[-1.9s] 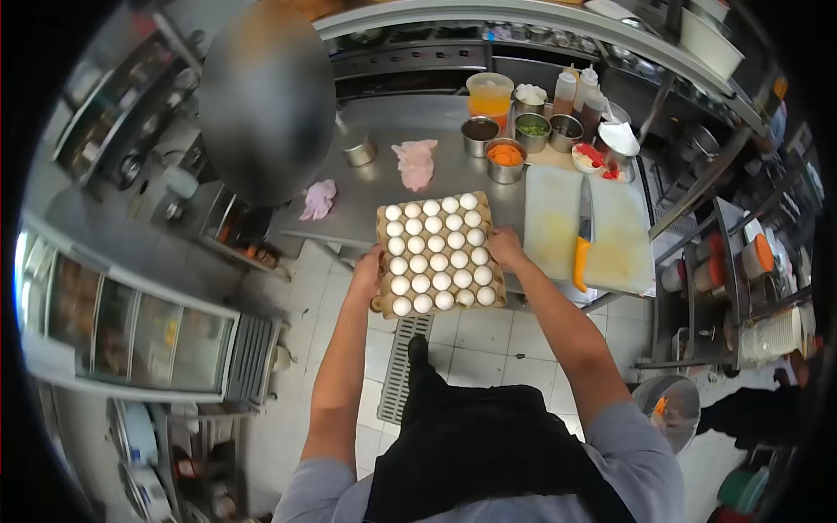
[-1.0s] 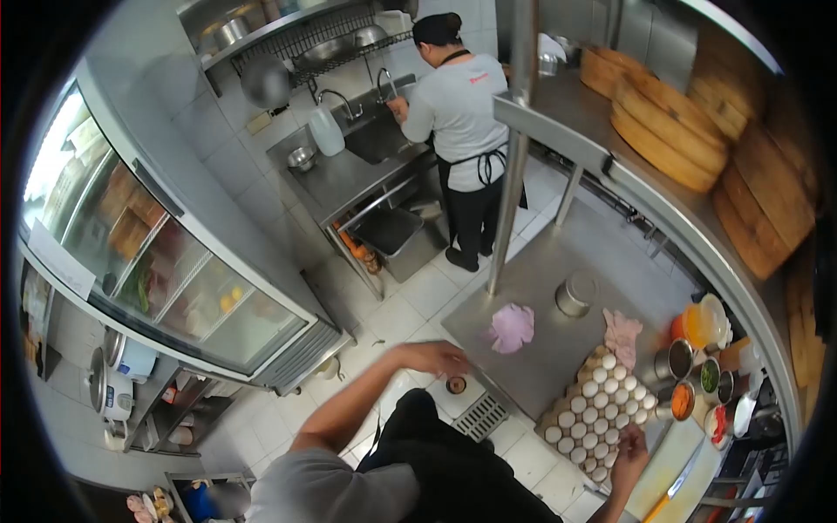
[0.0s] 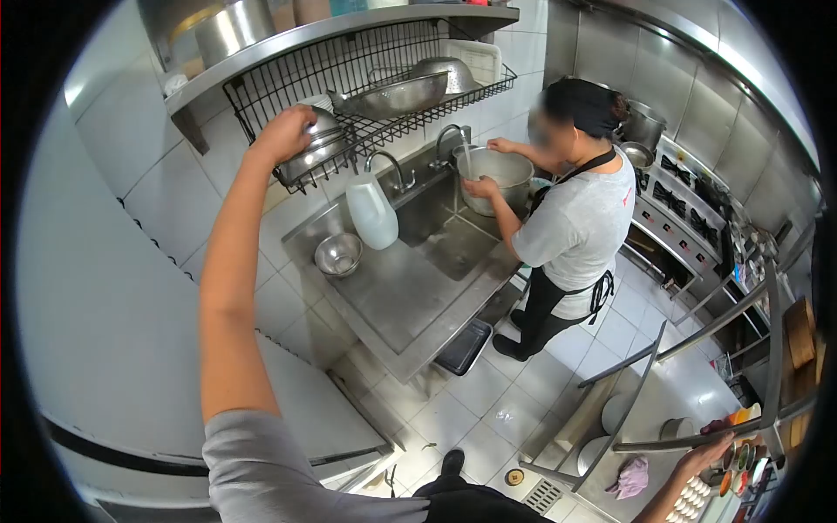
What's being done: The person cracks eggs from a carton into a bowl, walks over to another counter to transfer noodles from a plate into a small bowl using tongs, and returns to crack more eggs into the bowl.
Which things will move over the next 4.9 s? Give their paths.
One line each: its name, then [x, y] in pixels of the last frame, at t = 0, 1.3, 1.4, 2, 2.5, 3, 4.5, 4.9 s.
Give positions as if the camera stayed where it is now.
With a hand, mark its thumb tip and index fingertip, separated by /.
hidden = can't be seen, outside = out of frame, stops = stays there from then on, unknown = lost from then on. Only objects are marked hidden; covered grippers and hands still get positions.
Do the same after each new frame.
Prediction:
steel mixing bowl: [311, 136] [565, 439] [574, 449] outside [728, 503] stops
steel mixing bowl: [315, 150] [582, 462] [591, 472] outside [734, 514] hidden hidden hidden

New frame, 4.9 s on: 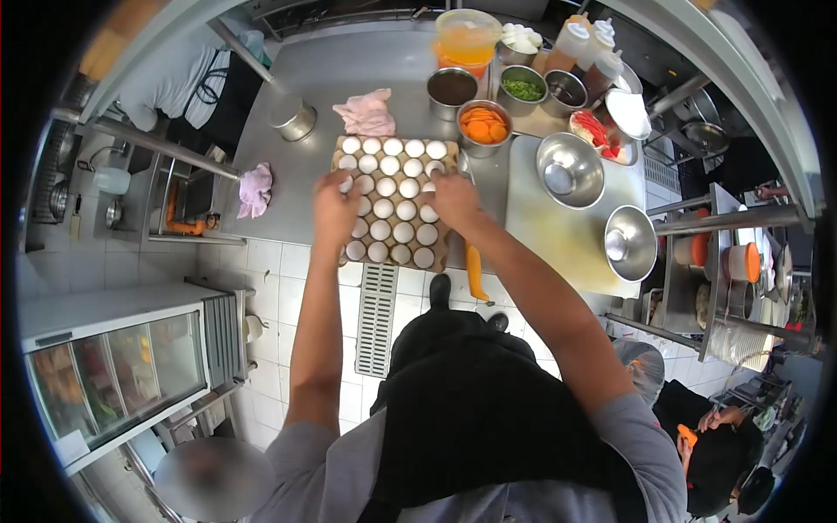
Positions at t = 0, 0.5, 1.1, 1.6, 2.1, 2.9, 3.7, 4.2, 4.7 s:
white egg: [430, 188] [490, 195] [695, 251] [673, 253] [645, 248] [634, 241] [656, 374] hidden hidden
white egg: [435, 149] [435, 149] [435, 149] [435, 149] [435, 149] [435, 149] [435, 149] [507, 170] [707, 252]
left hand: [360, 188]/[350, 177] [315, 248]/[319, 243] [446, 200]/[443, 189] [665, 261]/[670, 241] [643, 251]/[637, 239] [629, 237]/[634, 228] [432, 156]/[430, 133] [500, 165]/[503, 155] [645, 265]/[643, 261]
right hand: [425, 195]/[436, 182] [504, 199]/[489, 187] [698, 256]/[699, 247] [687, 255]/[676, 243] [646, 256]/[647, 240] [637, 254]/[645, 238] [663, 373]/[658, 369] [627, 280]/[635, 258] [709, 252]/[711, 251]

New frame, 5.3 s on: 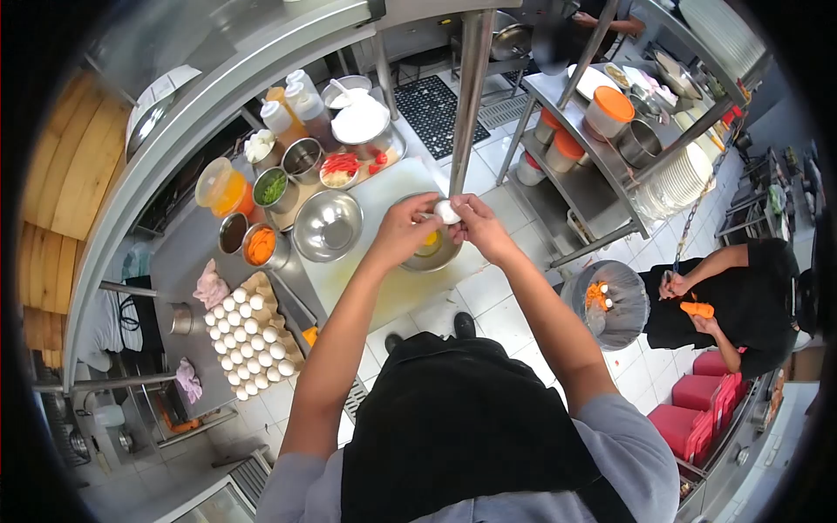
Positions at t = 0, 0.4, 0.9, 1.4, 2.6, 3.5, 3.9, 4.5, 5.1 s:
white egg: [447, 212] [428, 228] [418, 223] [514, 221] hidden hidden hidden hidden hidden
white egg: [256, 302] [256, 302] [256, 302] [256, 302] [494, 178] [429, 223] [423, 230] [424, 220] [611, 289]
left hand: [432, 217]/[434, 197] [427, 227]/[424, 221] [420, 227]/[416, 218] [332, 229]/[322, 215] [406, 246]/[413, 244] [430, 229]/[433, 215] [431, 227]/[422, 225] [432, 228]/[428, 204] [243, 300]/[235, 286]
right hand: [458, 198]/[449, 201] [430, 239]/[426, 217] [428, 241]/[426, 221] [522, 226]/[514, 209] [495, 182]/[497, 169] [441, 217]/[439, 216] [427, 243]/[429, 221] [440, 236]/[433, 215] [630, 278]/[638, 274]

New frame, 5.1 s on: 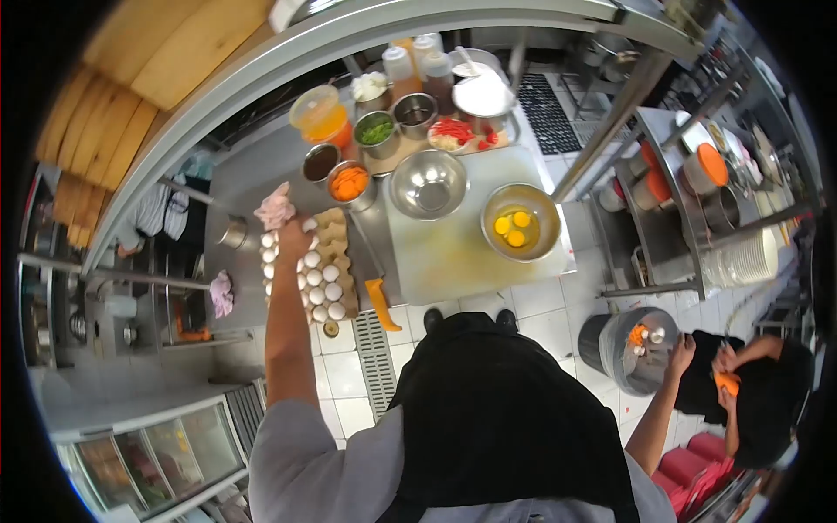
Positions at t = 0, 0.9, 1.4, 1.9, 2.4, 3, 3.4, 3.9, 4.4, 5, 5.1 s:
white egg: [309, 225] [554, 231] [602, 170] [543, 219] [532, 215] [528, 215] [559, 208] hidden hidden hidden hidden
white egg: [314, 242] [314, 242] [314, 242] hidden hidden hidden hidden hidden [321, 220] [605, 188] [611, 175]
left hand: [311, 231]/[306, 215] [516, 223]/[523, 225] [507, 244]/[513, 243] [531, 218]/[541, 209] [525, 219]/[518, 212] [515, 218]/[516, 205] [512, 205]/[506, 184] [311, 248]/[306, 231] [320, 226]/[324, 214] [528, 216]/[531, 221] [517, 227]/[520, 230]
right hand: [677, 331]/[684, 331] [550, 239]/[558, 213] [603, 173]/[599, 163] [544, 211]/[538, 212] [518, 233]/[524, 213] [523, 228]/[524, 211] [557, 222]/[558, 200] [668, 347]/[667, 342] [546, 293]/[550, 274] [596, 194]/[602, 183] [609, 178]/[614, 169]

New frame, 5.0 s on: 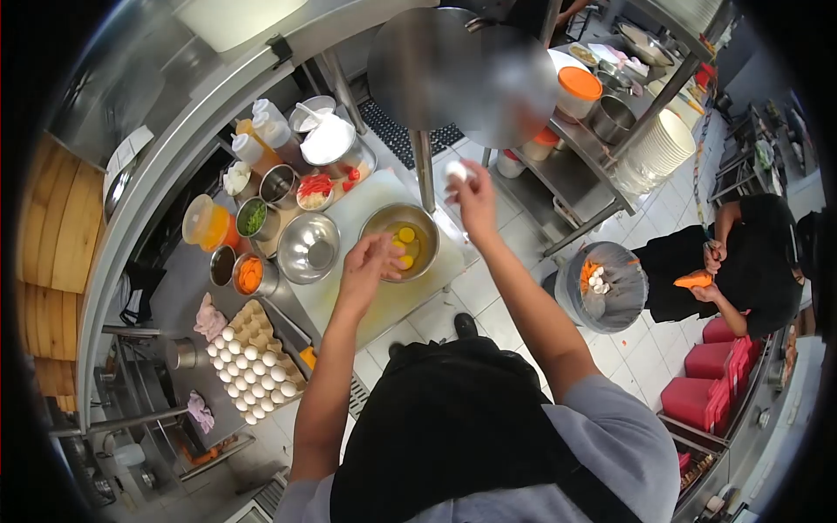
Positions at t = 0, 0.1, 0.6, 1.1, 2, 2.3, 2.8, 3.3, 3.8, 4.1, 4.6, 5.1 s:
white egg: [455, 173] [462, 154] [433, 206] [420, 238] [392, 239] [379, 230] [596, 268] hidden hidden hidden hidden hidden
white egg: [228, 333] [228, 333] [228, 333] [228, 333] [228, 333] [226, 333] [224, 332] [222, 332] [366, 271] [458, 155] [415, 214] [408, 238]
left hand: [385, 241]/[394, 242] [383, 255]/[391, 254] [394, 237]/[393, 220] [400, 239]/[400, 232] [386, 241]/[386, 226] [391, 230]/[386, 218] [232, 335]/[223, 321] [220, 335]/[218, 327] [369, 257]/[376, 253] [383, 251]/[392, 250] [396, 233]/[395, 210] [394, 241]/[400, 227]
right hand: [447, 183]/[451, 168] [458, 160]/[462, 147] [441, 196]/[432, 194] [408, 249]/[404, 230] [413, 244]/[402, 228] [401, 233]/[396, 211] [599, 254]/[598, 248] [496, 283]/[494, 270] [389, 276]/[380, 246] [468, 153]/[468, 145] [431, 199]/[422, 199] [404, 249]/[403, 227]

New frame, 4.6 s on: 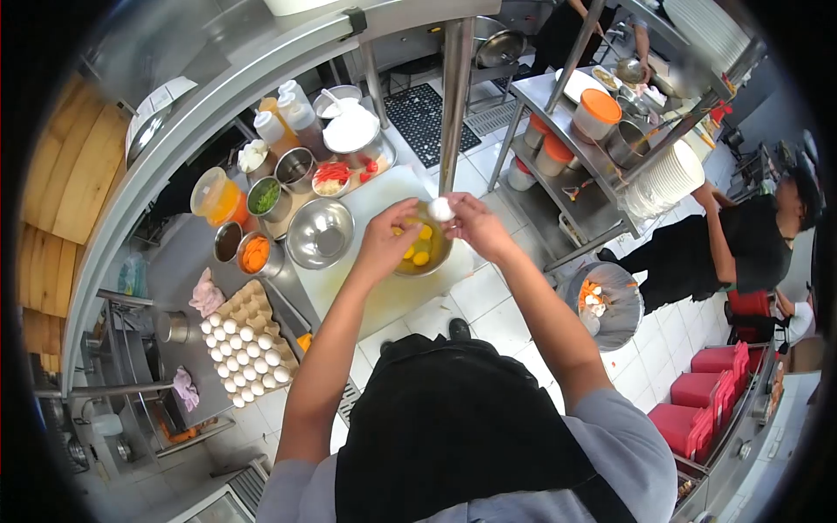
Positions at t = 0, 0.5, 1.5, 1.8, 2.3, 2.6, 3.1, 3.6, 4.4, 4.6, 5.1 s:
white egg: [441, 209] [431, 232] [418, 230] [512, 218] hidden hidden hidden hidden hidden hidden hidden
white egg: [230, 326] [230, 326] [230, 326] [230, 326] [227, 325] [225, 323] [409, 261] [468, 161] [420, 229] [419, 235] [411, 227]
left hand: [416, 227]/[417, 205] [411, 236]/[417, 223] [407, 234]/[408, 214] [310, 243]/[298, 227] [232, 331]/[228, 316] [225, 328]/[221, 313] [389, 260]/[392, 243] [403, 280]/[410, 269] [414, 232]/[416, 224] [416, 234]/[414, 228] [412, 231]/[406, 222]
right hand: [452, 199]/[443, 197] [421, 244]/[421, 223] [423, 240]/[413, 218] [520, 224]/[524, 205] [601, 273]/[606, 262] [501, 258]/[499, 244] [413, 271]/[407, 241] [473, 158]/[475, 150] [420, 235]/[421, 220] [413, 249]/[413, 225] [415, 240]/[411, 222]

